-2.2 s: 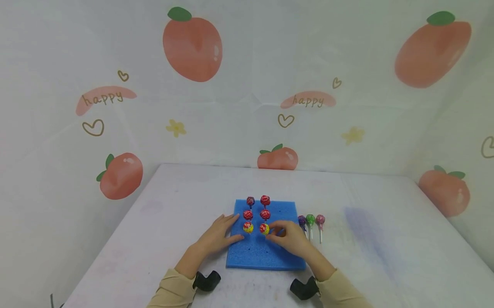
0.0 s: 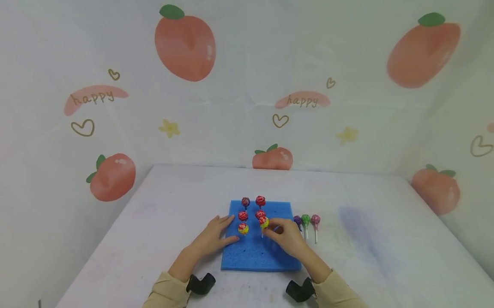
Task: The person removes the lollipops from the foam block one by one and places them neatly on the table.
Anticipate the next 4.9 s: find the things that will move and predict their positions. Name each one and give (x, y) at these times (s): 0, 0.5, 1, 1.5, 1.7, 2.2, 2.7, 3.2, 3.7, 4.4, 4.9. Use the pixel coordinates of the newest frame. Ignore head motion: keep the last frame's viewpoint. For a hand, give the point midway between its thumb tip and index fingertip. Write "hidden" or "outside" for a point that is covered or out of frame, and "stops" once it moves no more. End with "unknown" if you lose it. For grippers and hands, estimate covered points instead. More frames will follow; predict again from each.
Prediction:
yellow and red lollipop: (264, 223) (271, 216) (287, 204) (296, 199) (298, 199) (307, 198) (316, 199) (325, 200) (327, 208) (326, 218) (325, 220)
right hand: (260, 233) (266, 227) (281, 217) (290, 212) (293, 211) (302, 211) (312, 211) (321, 213) (326, 222) (328, 233) (328, 234)

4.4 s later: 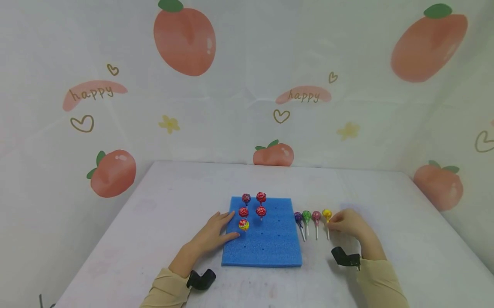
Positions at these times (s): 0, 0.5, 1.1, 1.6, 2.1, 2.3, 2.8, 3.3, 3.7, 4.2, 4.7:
right hand: (329, 229) (328, 231) (328, 232) (328, 231) (326, 222) (318, 219) (288, 219) (263, 219) (261, 220) (258, 219) (257, 216)

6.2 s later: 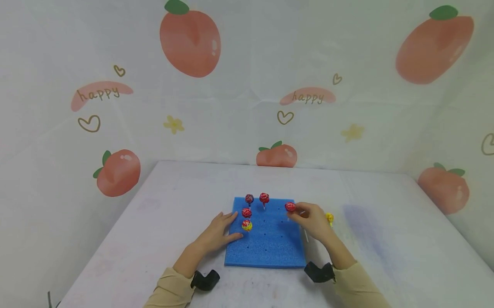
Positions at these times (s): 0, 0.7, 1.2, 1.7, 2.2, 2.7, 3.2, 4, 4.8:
red lollipop: (290, 208) (309, 207) (325, 208) (339, 210) (343, 215) (342, 217) (339, 218) stops
right hand: (287, 215) (305, 215) (321, 215) (336, 219) (342, 225) stops

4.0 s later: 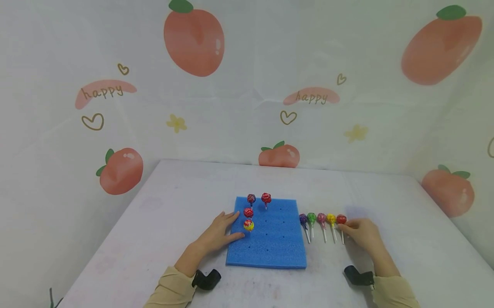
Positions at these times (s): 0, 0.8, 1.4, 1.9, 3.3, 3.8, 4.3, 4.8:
red lollipop: (266, 198) (266, 198) (266, 198) (266, 198) (266, 199) (268, 197) (275, 198) (283, 201)
right hand: (341, 231) (342, 229) (325, 218) (286, 210) (262, 206) (264, 204) (270, 205) (279, 207)

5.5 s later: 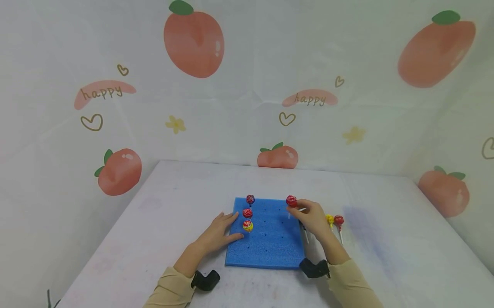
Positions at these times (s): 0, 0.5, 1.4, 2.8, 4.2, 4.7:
red lollipop: (291, 201) (298, 201) (306, 202) (321, 204) (337, 206) (347, 210)
right hand: (288, 209) (294, 209) (302, 209) (319, 214) (336, 215) (347, 219)

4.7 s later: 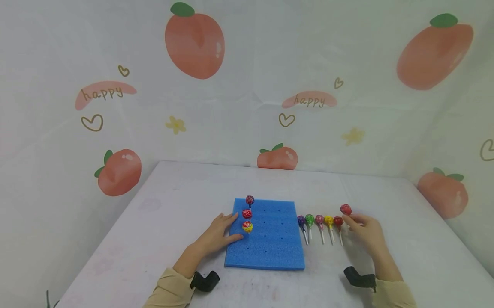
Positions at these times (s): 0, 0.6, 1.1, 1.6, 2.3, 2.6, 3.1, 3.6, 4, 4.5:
red lollipop: (346, 210) (349, 217) (348, 222) stops
right hand: (346, 219) (349, 227) (350, 230) (349, 232) (349, 232) (348, 232) (351, 226) (322, 218) (283, 222) (255, 230)

